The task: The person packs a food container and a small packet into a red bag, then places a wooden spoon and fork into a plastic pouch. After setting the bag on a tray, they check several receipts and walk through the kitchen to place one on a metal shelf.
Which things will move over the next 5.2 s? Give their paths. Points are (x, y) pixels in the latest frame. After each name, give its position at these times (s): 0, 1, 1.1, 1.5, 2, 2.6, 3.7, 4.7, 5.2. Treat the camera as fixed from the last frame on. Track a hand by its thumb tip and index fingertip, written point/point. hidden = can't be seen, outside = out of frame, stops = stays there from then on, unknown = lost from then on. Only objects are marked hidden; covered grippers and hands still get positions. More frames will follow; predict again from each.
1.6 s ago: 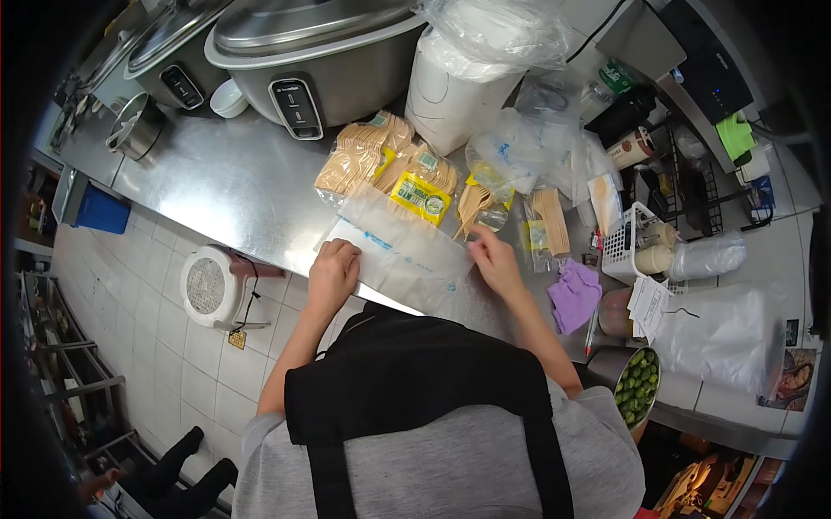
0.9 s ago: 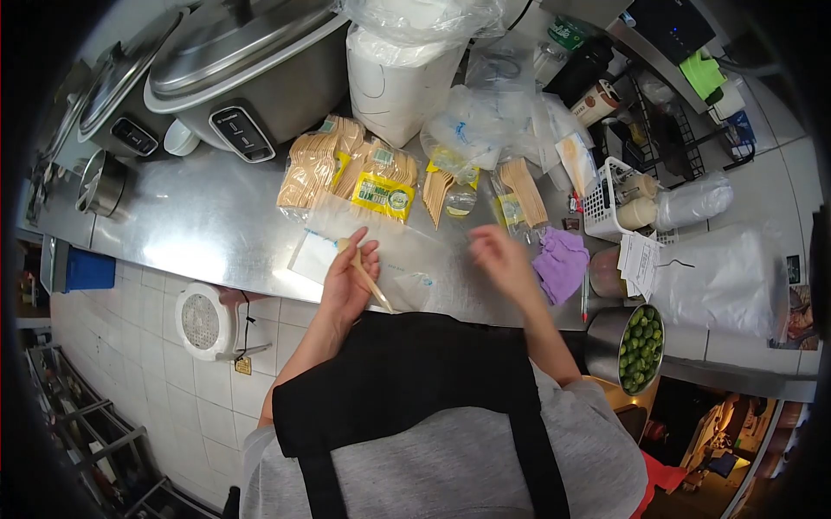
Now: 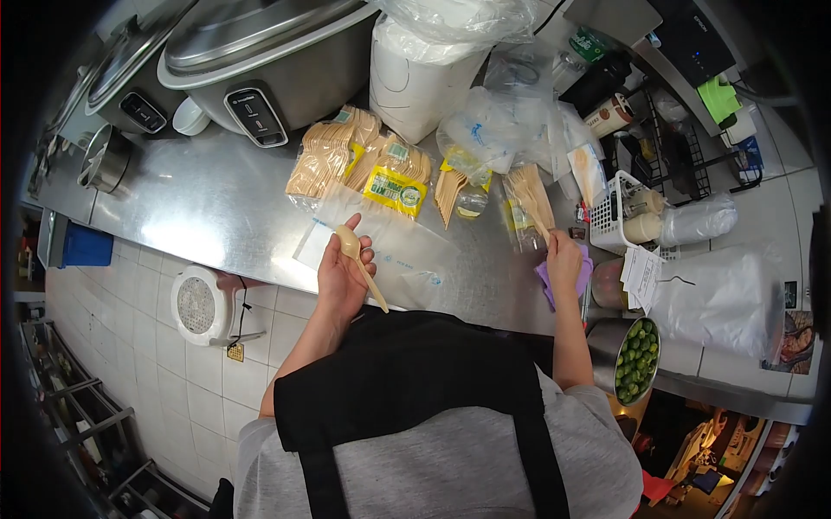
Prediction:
wooden spoon: (361, 266) (369, 253) (359, 246) (341, 258) (379, 250) (428, 260) hidden hidden hidden
wooden fork: (535, 218) (434, 219) (412, 212) (348, 262) (385, 255) (437, 264) hidden hidden hidden
translucent plastic pouch: (386, 254) (386, 254) (386, 254) (386, 254) (386, 254) (385, 256) (389, 227) (389, 262) (382, 259)
left hand: (332, 233)/(358, 217) (360, 222)/(378, 210) (355, 226)/(362, 212) (319, 220)/(334, 212) (333, 185)/(356, 186) (410, 209)/(422, 201) (367, 192)/(363, 186) (329, 274)/(329, 278) (313, 267)/(308, 263)
right hand: (553, 235)/(554, 236) (439, 245)/(435, 258) (418, 240)/(413, 258) (378, 283)/(377, 295) (402, 271)/(391, 249) (458, 272)/(452, 274) (434, 175)/(431, 161) (453, 257)/(449, 246) (448, 236)/(451, 241)

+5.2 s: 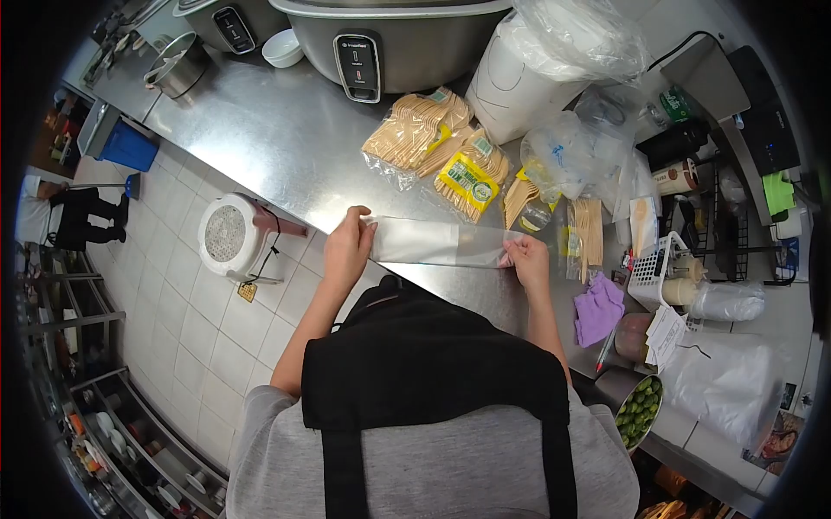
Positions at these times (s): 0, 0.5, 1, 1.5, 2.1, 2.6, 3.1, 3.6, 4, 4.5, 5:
wooden spoon: hidden hidden (402, 276) (389, 218) (371, 205) (373, 210) (373, 225) hidden hidden hidden hidden
wooden fork: hidden hidden (412, 272) (394, 206) (372, 192) (376, 202) (376, 218) hidden hidden hidden hidden
translucent plastic pouch: (439, 243) (452, 238) (422, 257) (382, 182) (349, 161) (360, 170) (353, 188) (363, 222) (363, 233) (363, 243) (414, 225)
left hand: (371, 227)/(368, 222) (431, 248)/(446, 224) (390, 257)/(393, 255) (362, 210)/(379, 208) (343, 139)/(363, 144) (352, 163)/(372, 168) (350, 175)/(369, 181) (369, 256)/(370, 246) (375, 256)/(375, 258) (353, 236)/(384, 234) (415, 230)/(422, 229)
right hand: (506, 241)/(506, 247) (519, 233)/(530, 222) (530, 209)/(527, 202) (402, 173)/(395, 164) (371, 128)/(370, 120) (412, 91)/(408, 81) (383, 165)/(372, 139) (402, 245)/(396, 236) (399, 242)/(399, 237) (397, 241)/(400, 248) (418, 223)/(414, 213)

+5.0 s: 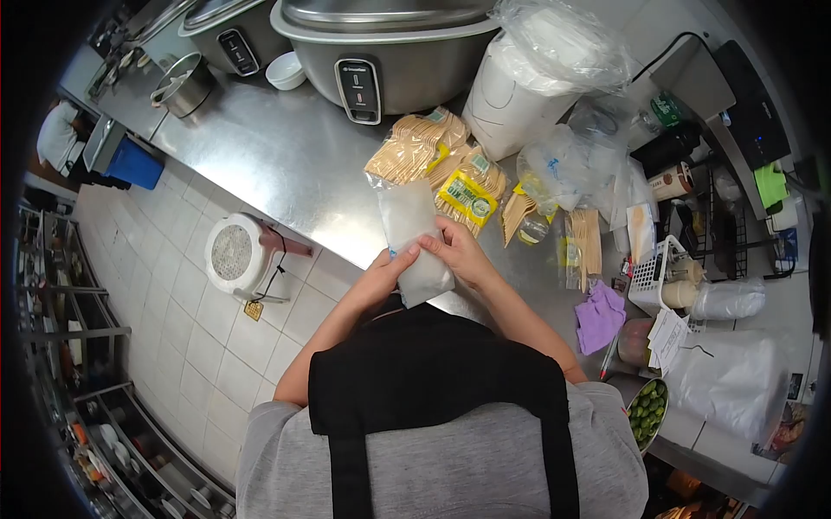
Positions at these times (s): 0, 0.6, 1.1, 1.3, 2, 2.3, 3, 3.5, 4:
translucent plastic pouch: (415, 240) (426, 239) (423, 243) (421, 245) (422, 232) (420, 231) (429, 242) (432, 243) (417, 255)
left hand: (416, 245)/(423, 245) (410, 229)/(413, 239) (406, 231)/(408, 242) (407, 235)/(409, 247) (409, 222)/(411, 254) (408, 218)/(415, 248) (409, 219)/(434, 248) (414, 224)/(433, 251) (419, 241)/(414, 229)
right hand: (419, 239)/(415, 229) (607, 169)/(606, 165) (788, 172)/(781, 176) (789, 169)/(785, 173) (784, 198)/(781, 208) (773, 221)/(771, 219) (441, 225)/(445, 185) (433, 229)/(453, 189) (452, 280)/(447, 287)

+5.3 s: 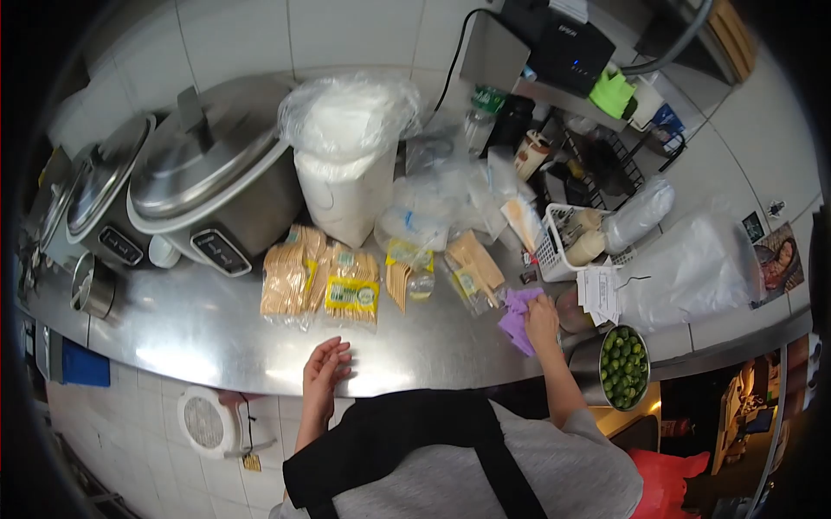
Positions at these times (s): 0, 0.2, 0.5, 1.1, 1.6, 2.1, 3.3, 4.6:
white printed receipt: (569, 8) (569, 8) (569, 8) (563, 2) (570, 16) (582, 41) hidden hidden
white printed receipt: hidden hidden hidden hidden hidden (570, 12) (573, 351) outside
white printed receipt: hidden hidden hidden hidden hidden outside (553, 338) outside
left hand: (336, 354)/(337, 339) (330, 348)/(332, 333) (325, 351)/(326, 336) (308, 360)/(307, 345) unknown
right hand: (526, 313)/(531, 302) (539, 266)/(543, 262) (602, 92)/(605, 111) (585, 8)/(592, 13) unknown

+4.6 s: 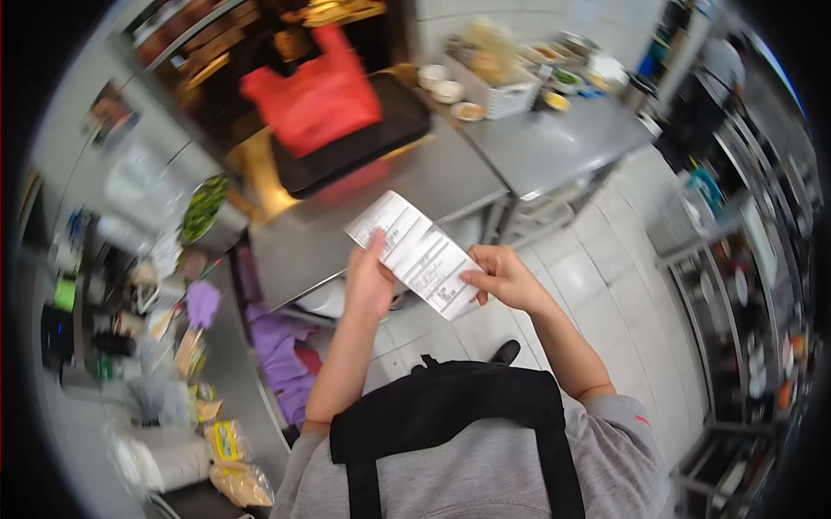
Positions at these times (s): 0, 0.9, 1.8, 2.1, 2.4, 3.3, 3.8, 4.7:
white printed receipt: (390, 230) (702, 212) (746, 199) (768, 189) hidden hidden hidden hidden
white printed receipt: (439, 275) (734, 228) (755, 200) (758, 182) (740, 175) (759, 218) (787, 341) hidden
left hand: (378, 232)/(391, 219) (698, 203)/(705, 198) (745, 200)/(745, 201) (750, 185)/(751, 184) (734, 171)/(735, 173) (750, 212)/(755, 218) (776, 335)/(780, 347) (754, 472)/(751, 481)
right hand: (463, 274)/(466, 278) (725, 248)/(724, 245) (751, 218)/(754, 212) (774, 202)/(773, 192) unknown

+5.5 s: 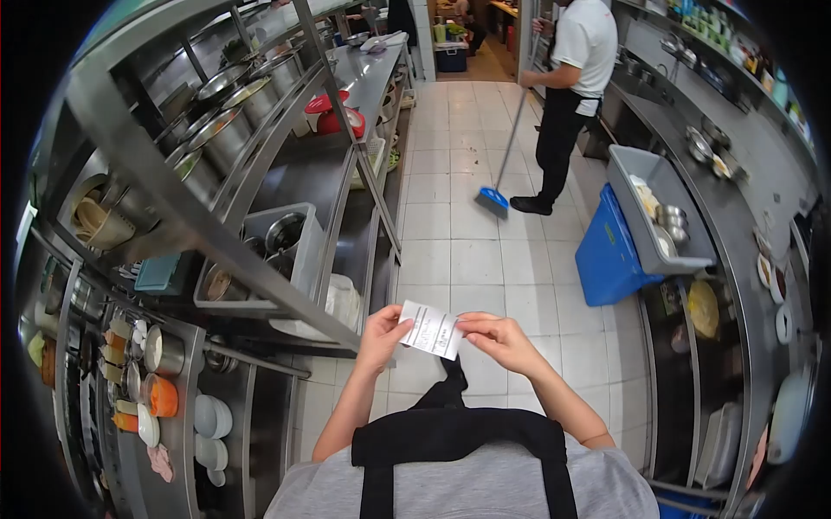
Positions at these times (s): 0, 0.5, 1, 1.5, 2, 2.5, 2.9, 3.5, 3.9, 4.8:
white printed receipt: (431, 330) (466, 126) (472, 55) (380, 24) outside outside outside hidden hidden hidden
left hand: (413, 321)/(416, 310) (424, 143)/(427, 142) (400, 236)/(391, 234) (378, 209)/(367, 215) (350, 200)/(341, 208) (395, 197)/(387, 208) (418, 218)/(411, 230) (486, 284)/(479, 291) (487, 271)/(474, 277) (585, 380)/(583, 380)
right hand: (473, 334)/(463, 326) (497, 156)/(492, 148) (490, 79)/(488, 75) (391, 41)/(384, 42) outside/(287, 2) outside (380, 86)/(372, 93) (467, 208)/(466, 210) (460, 181)/(459, 181) (453, 518)/(451, 513)

